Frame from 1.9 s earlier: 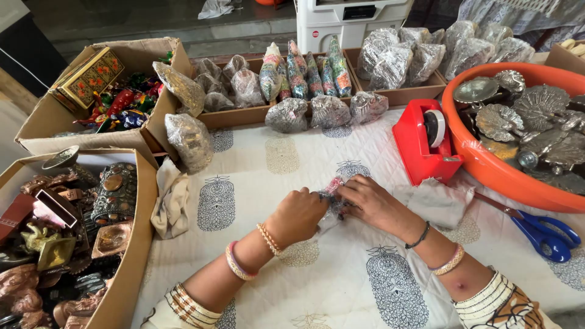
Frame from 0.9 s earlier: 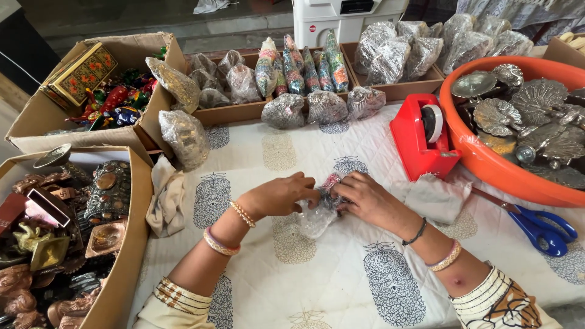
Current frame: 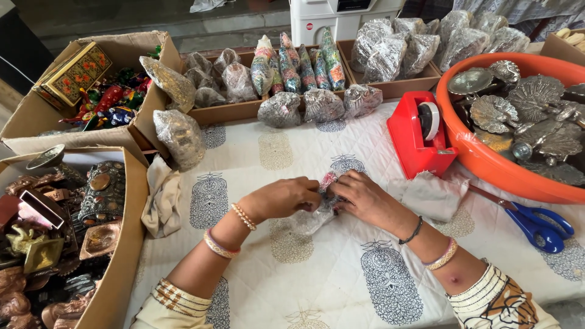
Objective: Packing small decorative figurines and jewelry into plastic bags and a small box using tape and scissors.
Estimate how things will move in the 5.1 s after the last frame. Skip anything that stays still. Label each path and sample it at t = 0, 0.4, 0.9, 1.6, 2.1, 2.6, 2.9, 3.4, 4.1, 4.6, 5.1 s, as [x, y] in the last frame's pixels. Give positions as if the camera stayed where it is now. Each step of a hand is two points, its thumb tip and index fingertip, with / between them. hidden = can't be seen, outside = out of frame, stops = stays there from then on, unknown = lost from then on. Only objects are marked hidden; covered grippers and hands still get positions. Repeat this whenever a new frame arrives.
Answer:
left hand: [311, 209]/[312, 210] [309, 214]/[309, 213] [305, 214]/[304, 216] [314, 204]/[315, 201] [307, 206]/[319, 200] [314, 202]/[336, 183] [313, 202]/[340, 184] [311, 204]/[338, 189] [331, 198]/[333, 191] [335, 191]/[340, 174] [330, 196]/[342, 182]
right hand: [338, 211]/[333, 193] [338, 210]/[333, 194] [337, 209]/[332, 192] [344, 205]/[332, 196] [339, 197]/[333, 183] [342, 201]/[337, 171] [349, 183]/[348, 168] [344, 183]/[343, 172] [342, 180]/[340, 168] [340, 182]/[346, 167] [343, 186]/[345, 167]

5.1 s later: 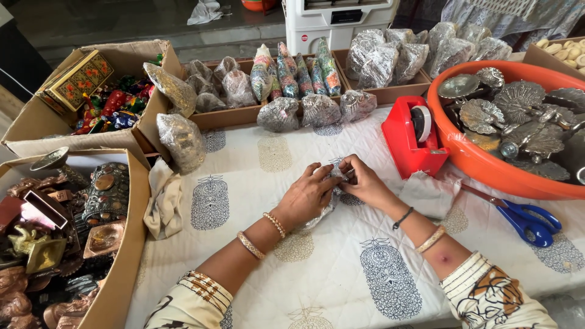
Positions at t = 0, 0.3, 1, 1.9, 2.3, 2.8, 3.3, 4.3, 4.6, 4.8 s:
right hand: [340, 185]/[341, 168] [386, 151]/[389, 143] [435, 144]/[442, 145] [440, 149]/[447, 148] [438, 161]/[442, 162] [434, 162]/[436, 166] [433, 162]/[436, 165] [339, 177]/[343, 174] stops

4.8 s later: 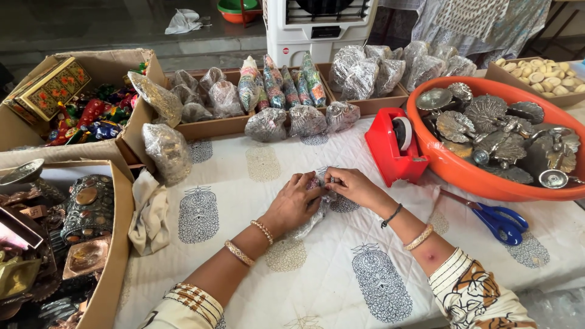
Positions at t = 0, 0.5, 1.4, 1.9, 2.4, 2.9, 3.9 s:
small colorful figurine in clear plastic bag: [318, 199] [319, 199] [320, 198] [322, 199] [313, 203] [311, 201] [305, 199]
left hand: [318, 202]/[326, 191] [318, 204]/[326, 193] [320, 200]/[322, 181] [319, 201]/[321, 180] [311, 194]/[318, 179] [311, 225]/[300, 218] [273, 196]/[287, 190]
right hand: [327, 187]/[330, 182] [326, 189]/[329, 181] [328, 186]/[325, 180] [332, 180]/[335, 174] [321, 206]/[321, 188] [325, 209]/[322, 191] [320, 203]/[321, 192]

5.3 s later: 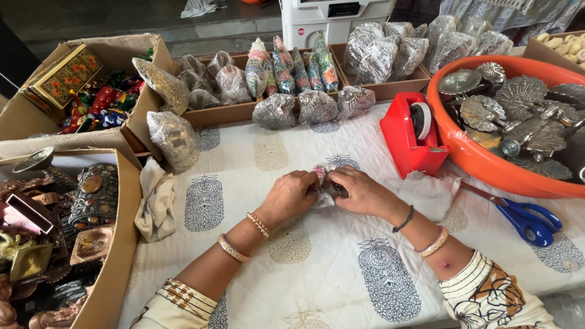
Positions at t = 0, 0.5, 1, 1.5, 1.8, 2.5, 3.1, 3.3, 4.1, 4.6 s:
left hand: [313, 193]/[311, 185] [314, 192]/[309, 187] [318, 195]/[313, 188] [322, 194]/[313, 188] [323, 197]/[319, 188] [325, 191]/[324, 164] [320, 184]/[324, 165] [323, 189]/[324, 165] [327, 195]/[317, 159] [325, 200]/[332, 175]
right hand: [334, 192]/[331, 180] [332, 193]/[328, 184] [325, 183]/[332, 177] [330, 181]/[333, 174] [329, 181]/[333, 175] [330, 178]/[332, 172] [330, 185]/[335, 181] [328, 186]/[333, 180] [329, 186]/[334, 165] [327, 190]/[326, 164]

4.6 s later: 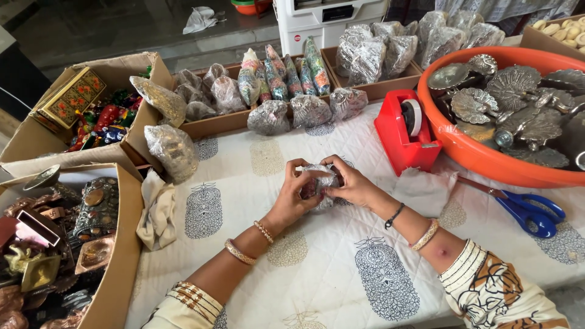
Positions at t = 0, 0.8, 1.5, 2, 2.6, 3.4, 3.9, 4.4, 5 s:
right hand: [323, 191]/[321, 166] [324, 188]/[318, 167] [423, 134]/[430, 137] [421, 138]/[430, 138] [425, 146]/[437, 139] [427, 156]/[430, 153] [403, 167]/[407, 165] [321, 189]/[322, 183] [322, 189]/[329, 176]

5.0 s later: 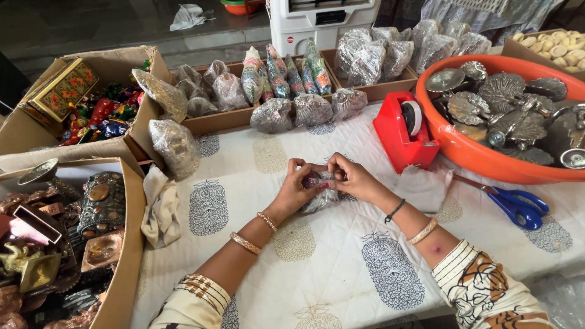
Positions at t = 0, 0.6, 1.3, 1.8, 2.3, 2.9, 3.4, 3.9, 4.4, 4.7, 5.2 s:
left hand: [323, 191]/[324, 169] [313, 177]/[324, 169] [322, 186]/[325, 170] [323, 188]/[325, 172] [323, 186]/[324, 173] [323, 187]/[324, 174] [323, 188]/[324, 175] [321, 188]/[323, 175] stops
right hand: [326, 186]/[333, 173] [335, 177]/[337, 175] [431, 129]/[439, 130] [424, 134]/[431, 135] [424, 136]/[431, 134] [427, 144]/[434, 143] [426, 150]/[432, 151] stops

